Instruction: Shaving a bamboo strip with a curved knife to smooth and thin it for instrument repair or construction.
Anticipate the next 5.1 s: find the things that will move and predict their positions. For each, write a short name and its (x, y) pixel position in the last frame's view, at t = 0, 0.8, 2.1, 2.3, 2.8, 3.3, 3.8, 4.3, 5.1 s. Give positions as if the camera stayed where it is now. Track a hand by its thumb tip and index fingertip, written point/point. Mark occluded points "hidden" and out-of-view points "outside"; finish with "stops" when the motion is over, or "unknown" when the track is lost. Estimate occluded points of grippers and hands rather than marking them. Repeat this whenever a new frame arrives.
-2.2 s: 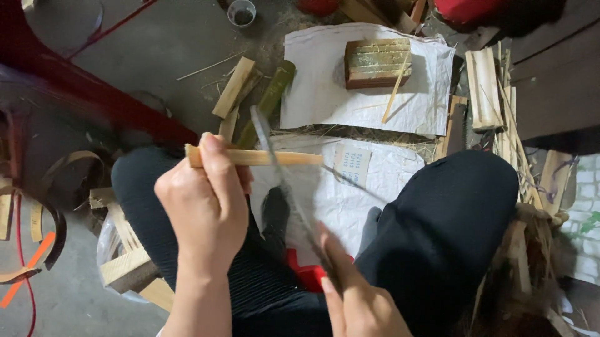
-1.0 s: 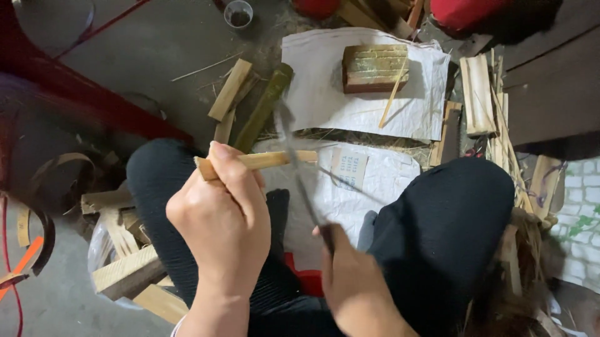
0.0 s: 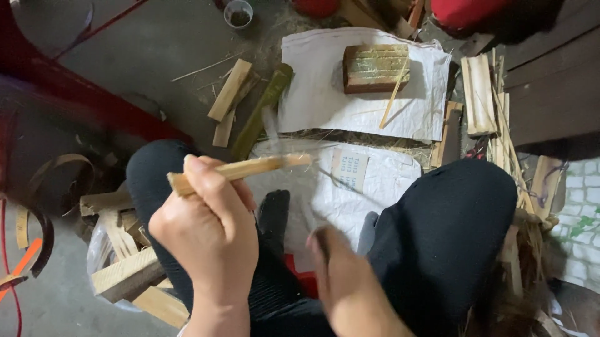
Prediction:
long pale bamboo strip: (244, 168) (231, 170) (225, 192) (234, 171) (243, 155) (221, 156) (227, 167) (225, 174) (225, 199)
curved hooked knife: (307, 217) (311, 204) (310, 200) (290, 224) (313, 204) (318, 191) (319, 190) (312, 200) (290, 218)
left hand: (192, 161)/(252, 206) (179, 158)/(242, 202) (192, 158)/(215, 206) (201, 141)/(208, 158) (209, 131)/(216, 117) (196, 142)/(192, 124) (182, 155)/(183, 141) (302, 184)/(260, 166) (196, 188)/(209, 148)
right hand: (315, 247)/(312, 249) (314, 232)/(311, 238) (325, 230)/(311, 214) (300, 253)/(297, 251) (314, 225)/(309, 230) (320, 211)/(317, 217) (323, 207)/(317, 218) (314, 213)/(314, 221) (312, 262)/(307, 242)

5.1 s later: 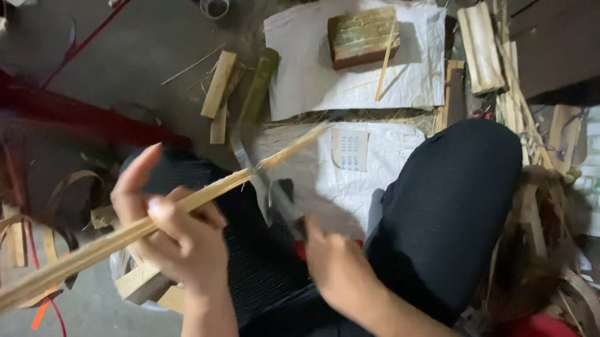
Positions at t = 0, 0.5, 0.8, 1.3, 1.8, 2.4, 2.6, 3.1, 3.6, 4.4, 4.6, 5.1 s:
long pale bamboo strip: (195, 200) (190, 200) (195, 197) (196, 193) (184, 192) (247, 196) (265, 192) (248, 189) (170, 195) (169, 191) (178, 180) (265, 184)
curved hooked knife: (286, 208) (280, 215) (300, 203) (296, 199) (341, 181) (370, 182) (374, 186) (372, 182) (419, 173) (386, 176) (360, 176) (343, 191)
left hand: (162, 194)/(170, 151) (158, 198)/(170, 157) (159, 193)/(173, 156) (113, 213)/(124, 166) (119, 193)/(137, 156) (167, 200)/(187, 159) (251, 229)/(262, 173) (213, 202)/(235, 186) (112, 227)/(142, 208) (124, 194)/(163, 175) (161, 184)/(193, 167) (222, 180)/(258, 172)
right hand: (312, 249)/(306, 230) (311, 244)/(304, 236) (316, 236)/(310, 227) (320, 227)/(317, 222) (335, 201)/(324, 193) (391, 181)/(343, 158) (397, 180)/(345, 156) (401, 175)/(336, 163) (426, 201)/(381, 151) (396, 202)/(363, 157) (363, 211)/(337, 165) (363, 199)/(318, 172)

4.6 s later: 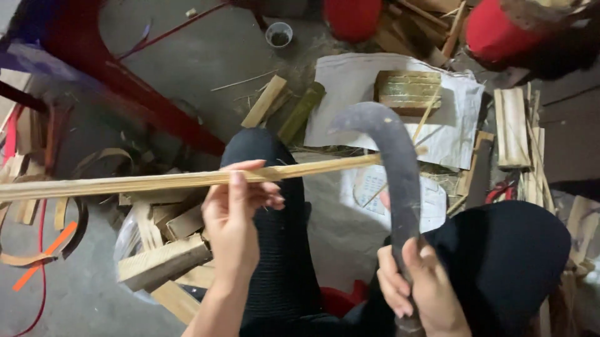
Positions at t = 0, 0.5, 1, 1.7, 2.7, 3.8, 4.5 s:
long pale bamboo strip: (244, 175) (314, 198) (360, 191) (348, 198) (420, 217) (401, 210) (351, 197)
curved hooked knife: (405, 211) (385, 222) (420, 217) (412, 217) (519, 224) (458, 223) (440, 219)
left hand: (232, 175)/(258, 167) (279, 185)/(309, 186) (335, 210)/(336, 200) (337, 197)/(350, 212) (243, 263)/(248, 285) (357, 204)/(355, 203) (132, 152)/(137, 156)
right hand: (408, 242)/(381, 197) (406, 233)/(362, 199) (444, 233)/(396, 194) (435, 229)/(387, 195) (542, 246)/(486, 196) (485, 233)/(433, 191) (469, 224)/(412, 190)

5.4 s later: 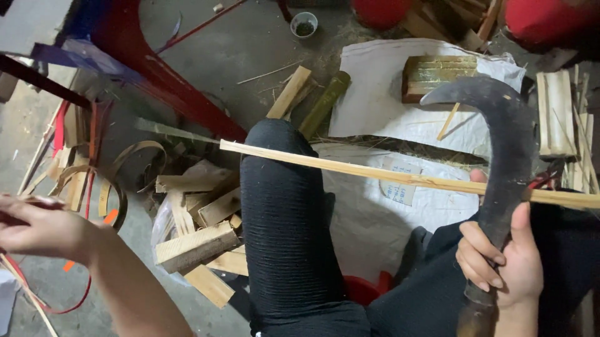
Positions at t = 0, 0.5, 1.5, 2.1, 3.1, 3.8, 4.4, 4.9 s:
long pale bamboo strip: (405, 178) (402, 179) (401, 179) (392, 194) (284, 211) (273, 223) (260, 209) (246, 204)
curved hooked knife: (502, 197) (485, 196) (463, 201) (446, 207) (347, 246) (371, 229) (351, 230) (378, 227)
left hand: (1, 202)/(30, 210) (278, 180)/(264, 172) (359, 249)/(352, 224) (350, 173)/(370, 201) (288, 190)/(317, 216) (274, 202)/(310, 229) (253, 199)/(281, 212) (222, 197)/(260, 214)
right hand: (525, 207)/(476, 175) (508, 210)/(459, 174) (486, 202)/(437, 173) (471, 212)/(416, 182) (369, 281)/(370, 221) (358, 260)/(382, 203) (361, 252)/(386, 199) (384, 250)/(408, 198)

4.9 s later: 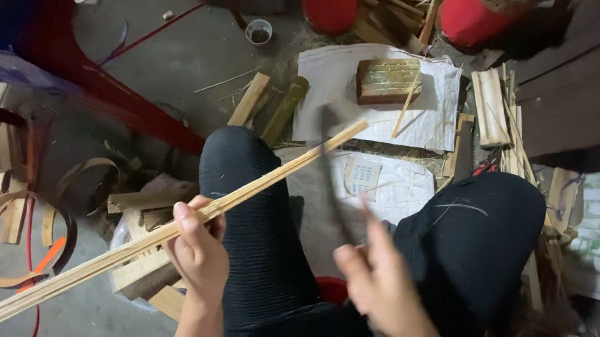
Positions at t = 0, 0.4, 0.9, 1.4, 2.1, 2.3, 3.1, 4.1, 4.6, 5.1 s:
long pale bamboo strip: (206, 213) (201, 216) (209, 220) (207, 221) (223, 216) (227, 215) (217, 231) (153, 209) (191, 213) (196, 219)
curved hooked knife: (342, 223) (373, 202) (322, 236) (314, 237) (297, 255) (297, 252) (299, 248) (391, 180) (335, 221) (347, 218)
left hand: (178, 209)/(223, 222) (183, 215)/(214, 224) (184, 212)/(225, 240) (185, 213)/(227, 236) (203, 209)/(241, 239) (208, 209)/(245, 237) (221, 220)/(236, 222) (111, 216)/(154, 224) (159, 203)/(201, 241) (159, 210)/(192, 251)
right hand: (350, 245)/(368, 193) (370, 234)/(390, 188) (326, 257)/(344, 203) (316, 264)/(334, 206) (307, 280)/(322, 216) (308, 279)/(323, 215) (316, 259)/(332, 207) (380, 199)/(403, 172) (340, 249)/(357, 188) (347, 240)/(355, 190)

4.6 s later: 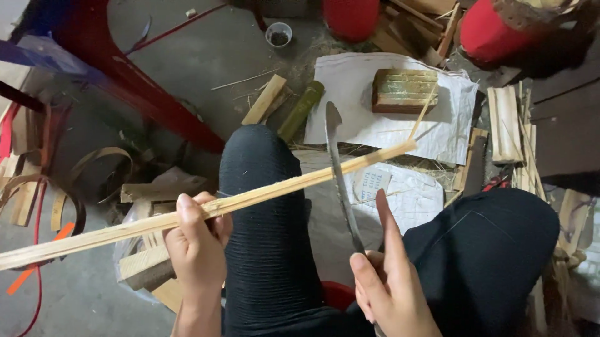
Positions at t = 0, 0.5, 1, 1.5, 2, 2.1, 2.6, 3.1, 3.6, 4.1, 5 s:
long pale bamboo strip: (214, 209) (217, 216) (214, 218) (217, 221) (177, 211) (184, 208) (209, 214) (207, 218) (211, 220) (197, 204) (274, 143)
curved hooked knife: (352, 227) (364, 225) (357, 234) (371, 227) (508, 250) (529, 224) (443, 230) (441, 226) (474, 217) (558, 234) (350, 207)
left hand: (185, 197)/(220, 237) (183, 203)/(211, 247) (181, 204)/(209, 248) (181, 206)/(208, 249) (128, 205)/(163, 229) (142, 199)/(178, 226) (167, 198)/(191, 237) (159, 200)/(189, 239) (164, 204)/(199, 241) (158, 192)/(197, 216) (282, 129)/(316, 155)
right hand: (357, 255)/(376, 196) (363, 246)/(372, 198) (355, 255)/(383, 193) (365, 245)/(378, 197) (505, 230)/(533, 193) (514, 243)/(543, 200) (435, 253)/(470, 195) (435, 245)/(452, 193) (462, 237)/(484, 198) (548, 247)/(546, 225) (360, 237)/(380, 167)

